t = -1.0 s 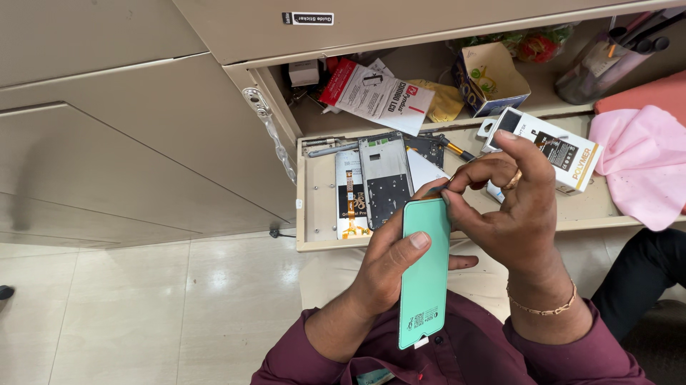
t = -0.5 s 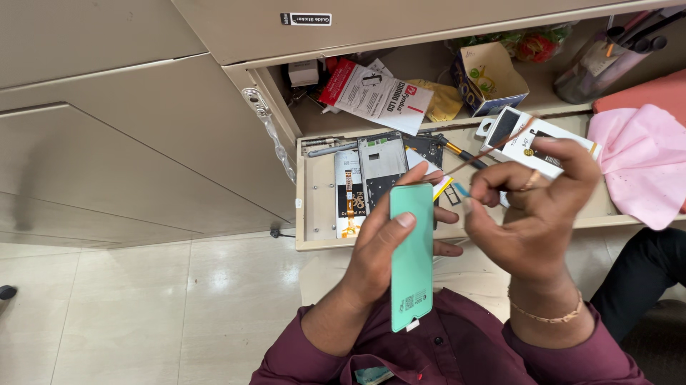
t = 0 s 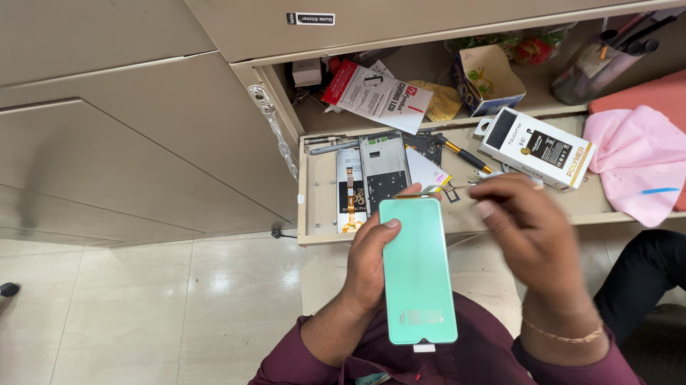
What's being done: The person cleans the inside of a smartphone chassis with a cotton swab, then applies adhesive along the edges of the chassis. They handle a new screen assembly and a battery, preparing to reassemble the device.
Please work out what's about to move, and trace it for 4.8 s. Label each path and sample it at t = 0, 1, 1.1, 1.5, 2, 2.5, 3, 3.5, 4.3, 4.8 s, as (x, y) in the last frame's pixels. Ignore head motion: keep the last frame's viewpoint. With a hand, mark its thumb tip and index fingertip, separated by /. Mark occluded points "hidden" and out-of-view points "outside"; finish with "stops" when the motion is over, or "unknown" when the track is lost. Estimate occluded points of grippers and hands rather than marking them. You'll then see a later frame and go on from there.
phone screen assembly with green film: (417, 271) (430, 274) (430, 276) (430, 279) (433, 283) (434, 282) (433, 274) (430, 275) (423, 273) (417, 271)
left hand: (395, 221)/(420, 186) (417, 220)/(420, 207) (414, 220)/(419, 208) (401, 219)/(413, 211) (395, 223)/(411, 219) (397, 225)/(413, 222) (422, 226)/(411, 194) (434, 245)/(403, 184) (428, 239)/(406, 182) (405, 220)/(396, 178)
right hand: (479, 205)/(475, 190) (449, 217)/(435, 207) (449, 218)/(436, 210) (448, 237)/(433, 212) (465, 229)/(434, 216) (435, 237)/(435, 224) (440, 233)/(443, 217) (446, 225)/(440, 220) (459, 234)/(448, 225) (460, 231)/(446, 217)

